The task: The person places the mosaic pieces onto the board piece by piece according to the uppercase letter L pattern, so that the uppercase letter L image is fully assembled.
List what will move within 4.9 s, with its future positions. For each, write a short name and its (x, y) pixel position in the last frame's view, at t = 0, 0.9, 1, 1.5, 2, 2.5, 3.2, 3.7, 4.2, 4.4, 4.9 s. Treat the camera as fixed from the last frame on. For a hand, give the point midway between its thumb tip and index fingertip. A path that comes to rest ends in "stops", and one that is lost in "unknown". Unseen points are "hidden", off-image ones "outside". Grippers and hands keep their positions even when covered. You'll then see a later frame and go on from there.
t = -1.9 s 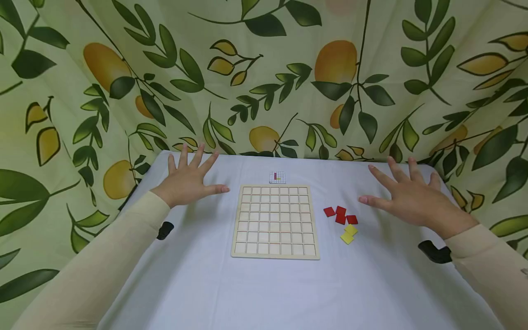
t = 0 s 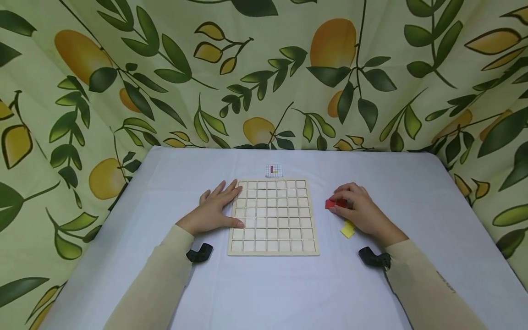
red square tile: (330, 204) (322, 195) (315, 196) (286, 194) (267, 191) (262, 193) stops
right hand: (334, 206) (326, 196) (319, 197) (289, 194) (270, 189) (265, 190) (277, 175) (311, 175) (347, 175) (354, 178) (346, 197)

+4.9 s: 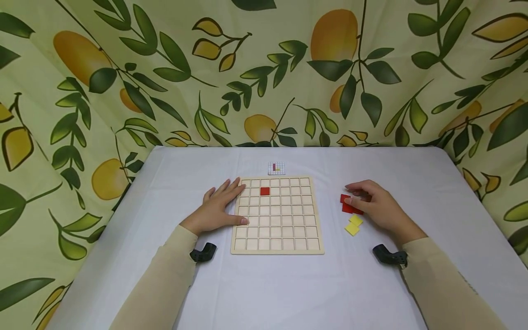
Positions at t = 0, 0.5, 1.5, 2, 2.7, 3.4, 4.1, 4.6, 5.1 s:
red square tile: (345, 198) (346, 197) (342, 195) (318, 200) (274, 202) (264, 201) stops
right hand: (350, 194) (350, 200) (347, 194) (322, 200) (276, 202) (267, 199) (270, 181) (294, 175) (330, 176)

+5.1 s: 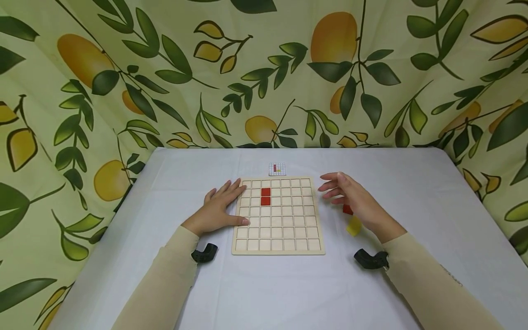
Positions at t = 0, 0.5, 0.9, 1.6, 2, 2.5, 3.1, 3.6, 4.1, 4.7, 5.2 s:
red square tile: (347, 210) (347, 210) (347, 210) (349, 205) (348, 204) (342, 200) (314, 216) (282, 217) (268, 209) stops
right hand: (331, 176) (360, 178) (351, 196) (351, 207) (350, 205) (345, 200) (317, 215) (285, 217) (271, 208) (266, 205) (280, 191)

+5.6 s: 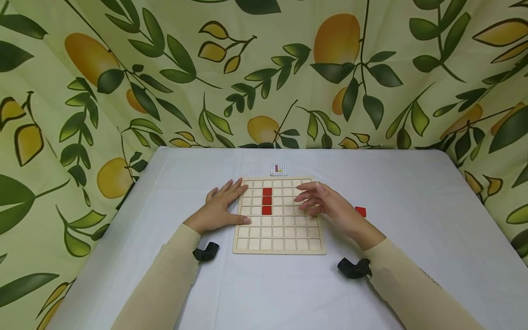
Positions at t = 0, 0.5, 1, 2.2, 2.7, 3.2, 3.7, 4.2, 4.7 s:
red square tile: (361, 212) (361, 212) (361, 212) (355, 208) (340, 212) (304, 222) (270, 220) stops
right hand: (309, 187) (353, 182) (366, 192) (361, 207) (344, 212) (306, 222) (272, 220) (267, 219) (281, 197)

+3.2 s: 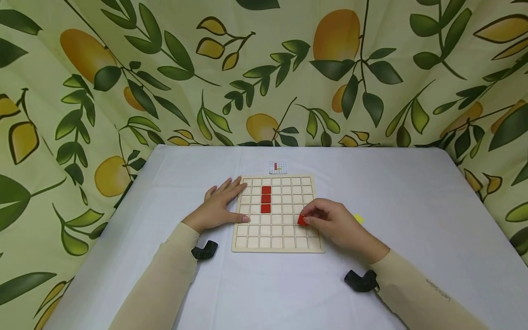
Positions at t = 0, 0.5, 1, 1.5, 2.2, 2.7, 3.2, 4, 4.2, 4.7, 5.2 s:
red square tile: (303, 221) (269, 218) stops
yellow square tile: (359, 219) (359, 219) (359, 219) (359, 219) (359, 219) (359, 219) (355, 219) (346, 213) (336, 214) (303, 213) (280, 218)
right hand: (305, 221) (271, 218) (266, 217) (280, 195) (337, 186) (361, 198) (360, 223) (349, 214) (340, 214) (307, 214) (283, 218)

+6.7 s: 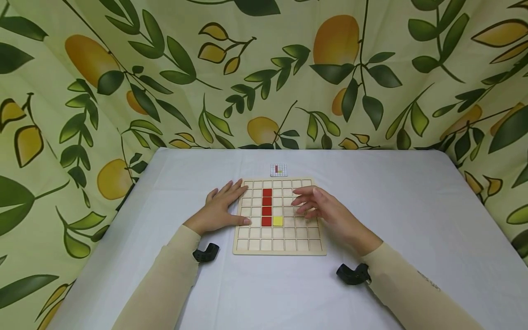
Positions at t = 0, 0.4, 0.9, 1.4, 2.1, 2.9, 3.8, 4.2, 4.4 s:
yellow square tile: (352, 232) (352, 232) (352, 232) (352, 232) (351, 227) (344, 223) (319, 228) (304, 224) (296, 223)
right hand: (306, 192) (330, 193) (361, 195) (354, 221) (355, 231) (348, 224) (322, 229) (306, 226) (299, 224)

